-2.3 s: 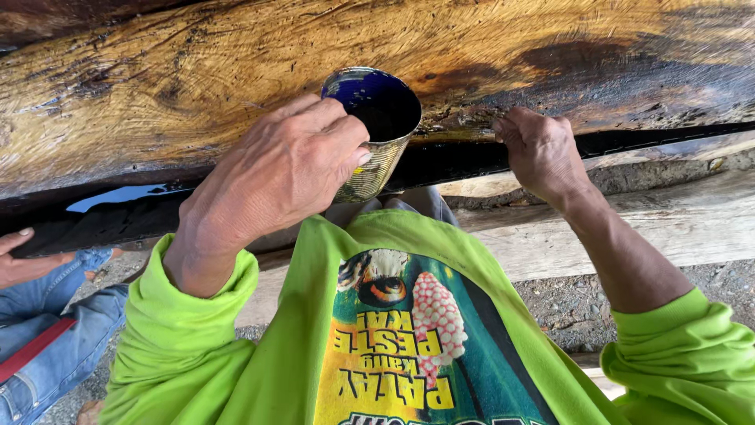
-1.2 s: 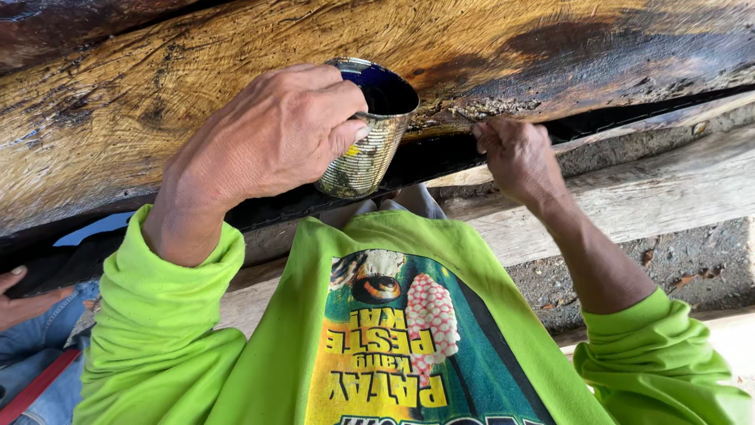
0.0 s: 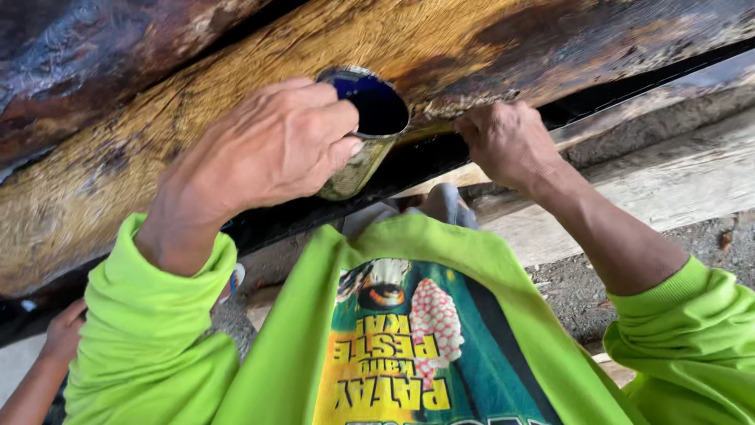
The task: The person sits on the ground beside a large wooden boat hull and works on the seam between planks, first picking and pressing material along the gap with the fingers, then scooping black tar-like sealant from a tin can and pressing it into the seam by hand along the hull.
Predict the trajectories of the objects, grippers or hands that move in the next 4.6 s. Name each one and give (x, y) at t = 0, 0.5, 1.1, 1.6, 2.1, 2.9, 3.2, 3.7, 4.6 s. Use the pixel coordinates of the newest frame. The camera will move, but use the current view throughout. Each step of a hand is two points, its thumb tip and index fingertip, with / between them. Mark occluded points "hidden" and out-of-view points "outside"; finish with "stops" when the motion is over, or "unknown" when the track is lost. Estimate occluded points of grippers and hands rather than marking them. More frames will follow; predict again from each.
ribbed tin can: (366, 130) (372, 125) (379, 130) (398, 123) (409, 140) (430, 149) (427, 155) (384, 166) (370, 156)
thin metal pick: (448, 116) (442, 116) (451, 117) (463, 120) (451, 128) (463, 125) (464, 125) (450, 122) hidden
left hand: (353, 145)/(333, 138) (369, 143)/(347, 133) (373, 147)/(352, 139) (390, 144)/(372, 131) (403, 149)/(381, 135) (429, 148)/(406, 133) (440, 145)/(419, 126) (385, 163)/(365, 146) (369, 164)/(350, 149)
right hand: (461, 124)/(476, 138) (454, 123)/(461, 135) (469, 130)/(478, 140) (474, 123)/(490, 150) (462, 129)/(471, 156) (479, 133)/(485, 145) (470, 129)/(473, 140) (454, 126)/(471, 149) (450, 112)/(459, 123)

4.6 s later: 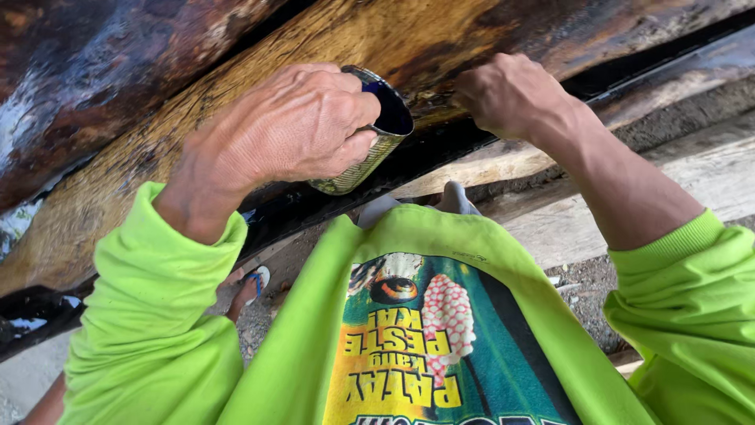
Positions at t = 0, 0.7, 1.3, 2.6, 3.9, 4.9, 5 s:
ribbed tin can: (372, 132) (434, 36) outside (542, 4) outside (531, 19) (530, 23)
thin metal pick: hidden outside outside (403, 106) hidden hidden hidden
left hand: (370, 139)/(352, 126) (418, 23)/(403, 28) outside (391, 108)/(388, 105) (388, 110)/(395, 110) (385, 130)/(378, 133) (384, 132)/(378, 136)
right hand: (458, 94)/(468, 105) outside (421, 46)/(427, 19) (551, 19)/outside (556, 18)/outside (561, 31)/(564, 16) (561, 29)/(564, 14)

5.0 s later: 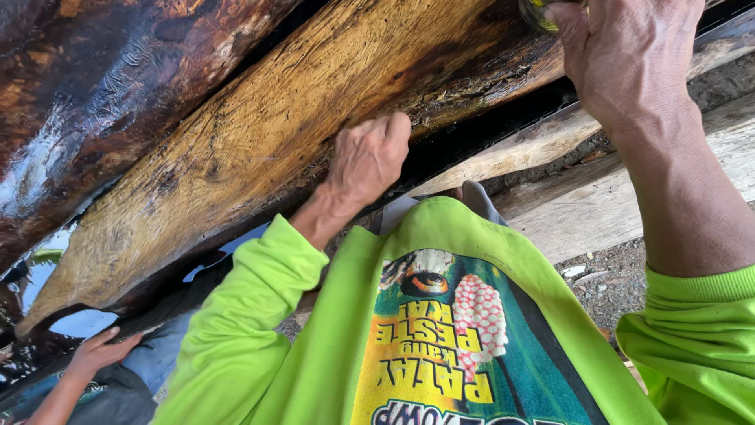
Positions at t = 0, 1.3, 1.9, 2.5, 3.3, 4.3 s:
ribbed tin can: (543, 12) outside (532, 8) (536, 10) outside outside
thin metal pick: hidden hidden hidden (402, 134) (414, 127) (421, 123)
left hand: (400, 132)/(394, 136) (404, 126)/(419, 92) (399, 118)/(417, 92) (404, 143)/(389, 147) (413, 138)/(406, 146) (420, 132)/(420, 152)
right hand: (575, 15)/outside outside (566, 16)/(568, 7) (567, 18)/(571, 4) (567, 9)/outside outside

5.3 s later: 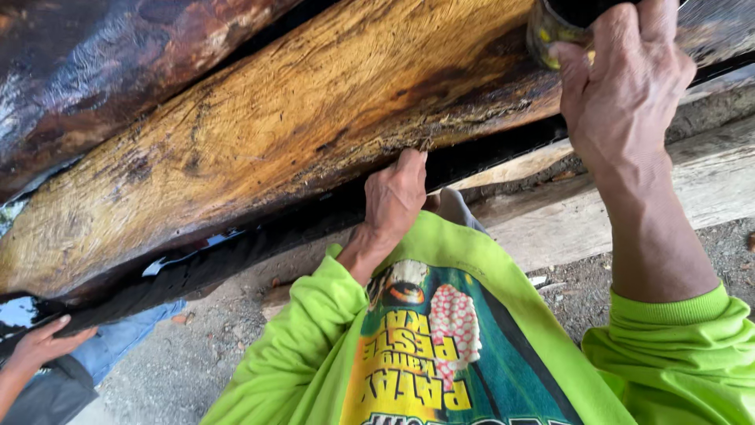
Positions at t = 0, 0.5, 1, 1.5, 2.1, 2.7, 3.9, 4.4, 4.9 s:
ribbed tin can: (572, 21) (563, 29) (557, 42) (556, 51) (548, 53) (546, 54) (595, 23) (694, 86) (666, 238)
thin metal pick: (425, 145) (431, 150) hidden hidden hidden hidden hidden (406, 162) (406, 170)
left hand: (424, 158)/(416, 169) (432, 164)/(421, 172) (407, 161)/(401, 166) (415, 145)/(404, 157) (398, 128)/(394, 129) (398, 115)/(388, 125) (395, 171)/(388, 175) (402, 178)/(394, 185) (388, 185)/(384, 186)
right hand: (568, 53)/(601, 22) (562, 62)/(587, 16) (575, 63)/(591, 17) (575, 63)/(587, 27) (568, 62)/(580, 23) (560, 57)/(576, 32) (566, 78)/(594, 64) (656, 140)/(677, 135) (646, 261)/(646, 268)

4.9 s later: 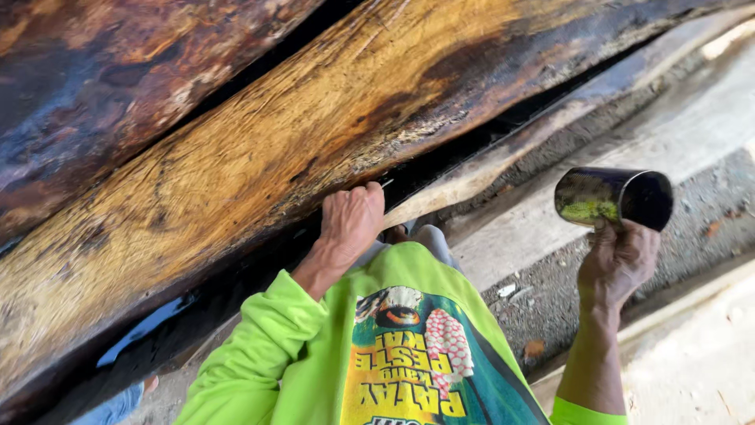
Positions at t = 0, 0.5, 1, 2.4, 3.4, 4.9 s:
ribbed tin can: (613, 198) (587, 262) (663, 290) (611, 153) (611, 156) (591, 151)
thin metal pick: (386, 183) (421, 181) (459, 178) (605, 64) hidden hidden
left hand: (371, 200)/(368, 202) (394, 205)/(400, 192) (452, 186)/(453, 178) (598, 74)/(580, 80) (611, 48)/(608, 56) unknown
right hand: (605, 221)/(607, 227) (580, 280)/(583, 284) (649, 305)/(648, 313) (599, 173)/(608, 167) (597, 172)/(606, 170) (580, 165)/(586, 166)

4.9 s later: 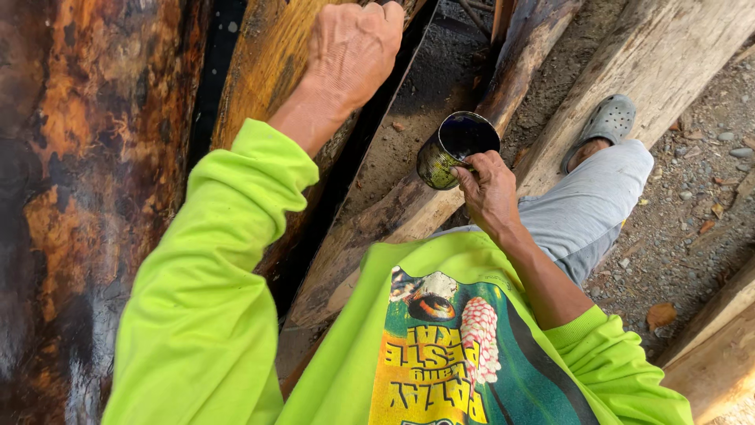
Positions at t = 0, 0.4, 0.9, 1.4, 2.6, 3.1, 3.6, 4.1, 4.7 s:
ribbed tin can: (458, 150) (458, 148) (454, 144) (452, 147) (447, 147) (447, 144) (444, 143) (450, 137) (461, 133)
thin metal pick: hidden (404, 11) hidden hidden hidden (389, 20) (393, 16) (397, 11) hidden
right hand: (452, 170)/(466, 164) (453, 168)/(465, 163) (447, 165)/(459, 159) (445, 167)/(456, 159) (445, 163)/(457, 159) (441, 162)/(454, 155) (439, 160)/(452, 153) (445, 156)/(458, 149) (460, 149)/(472, 143)

